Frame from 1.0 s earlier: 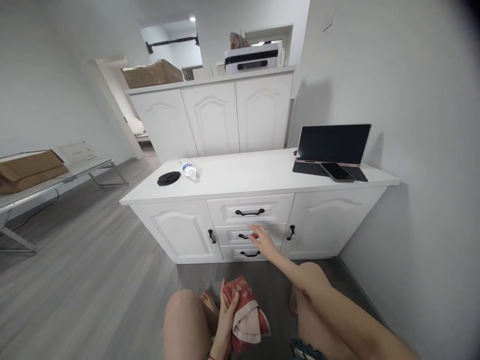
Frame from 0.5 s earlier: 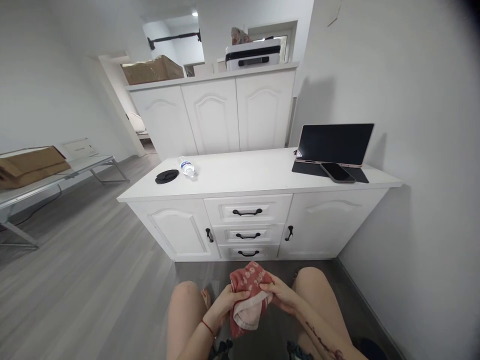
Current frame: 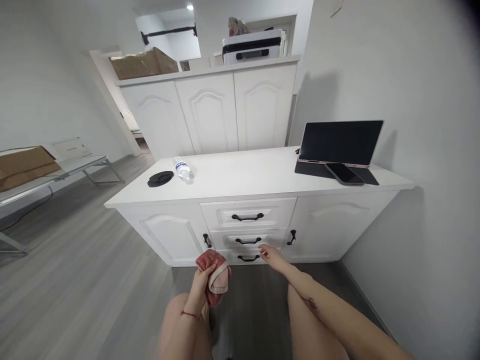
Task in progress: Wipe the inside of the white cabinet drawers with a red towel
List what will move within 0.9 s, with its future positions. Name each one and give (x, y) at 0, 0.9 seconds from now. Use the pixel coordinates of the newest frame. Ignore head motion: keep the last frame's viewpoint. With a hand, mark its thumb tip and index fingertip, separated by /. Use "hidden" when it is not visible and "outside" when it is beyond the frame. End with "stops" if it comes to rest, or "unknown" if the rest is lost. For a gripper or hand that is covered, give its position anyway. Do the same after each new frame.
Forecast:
red patterned towel: (215, 274) (205, 274)
white drawer with black handle: (247, 239) (251, 254)
left hand: (217, 264)/(214, 262) (200, 263)/(198, 261)
right hand: (261, 254)/(256, 248) (254, 274)/(247, 267)

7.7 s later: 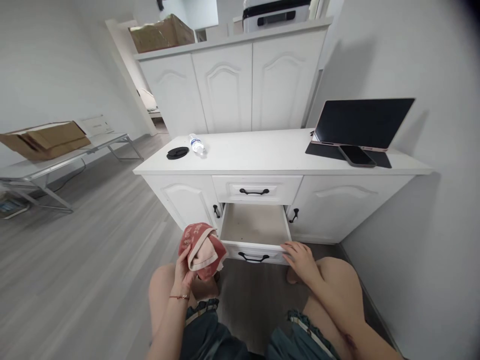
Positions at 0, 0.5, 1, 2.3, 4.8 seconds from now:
red patterned towel: (203, 249) (215, 241) (224, 234) hidden hidden
white drawer with black handle: (254, 242) (254, 233) stops
right hand: (284, 252)/(281, 247) (284, 235)/(286, 234) (283, 233)/(285, 233) (291, 222)/(286, 233) (279, 230)/(280, 232)

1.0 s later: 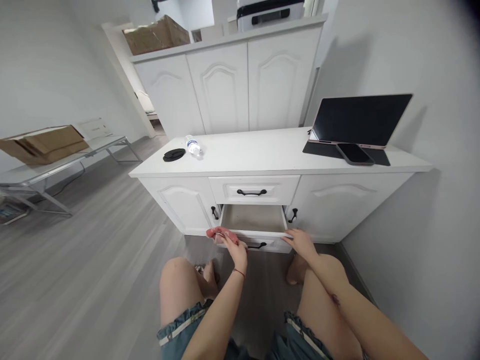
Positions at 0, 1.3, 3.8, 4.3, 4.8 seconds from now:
red patterned towel: (222, 236) hidden hidden (232, 250) (247, 256)
right hand: (282, 234)/(284, 234) (289, 223)/(284, 234) (278, 231)/(278, 233) (263, 239)/(262, 237) (257, 243)/(251, 243)

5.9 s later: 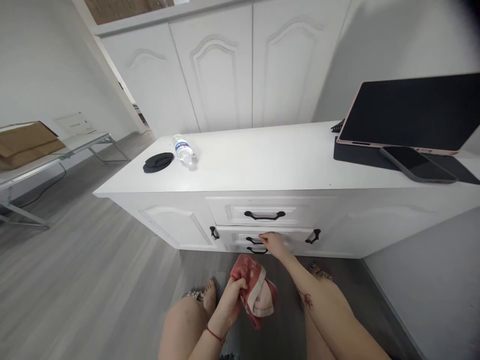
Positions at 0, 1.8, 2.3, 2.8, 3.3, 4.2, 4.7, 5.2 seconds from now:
red patterned towel: (254, 288) outside outside outside (332, 346) outside outside outside
white drawer with black handle: (265, 212) (265, 212) (265, 212) (265, 212) (265, 212) (265, 212) (262, 215) (268, 230)
white drawer with black handle: (259, 239) (268, 262) stops
right hand: (262, 238)/(257, 238) outside unknown

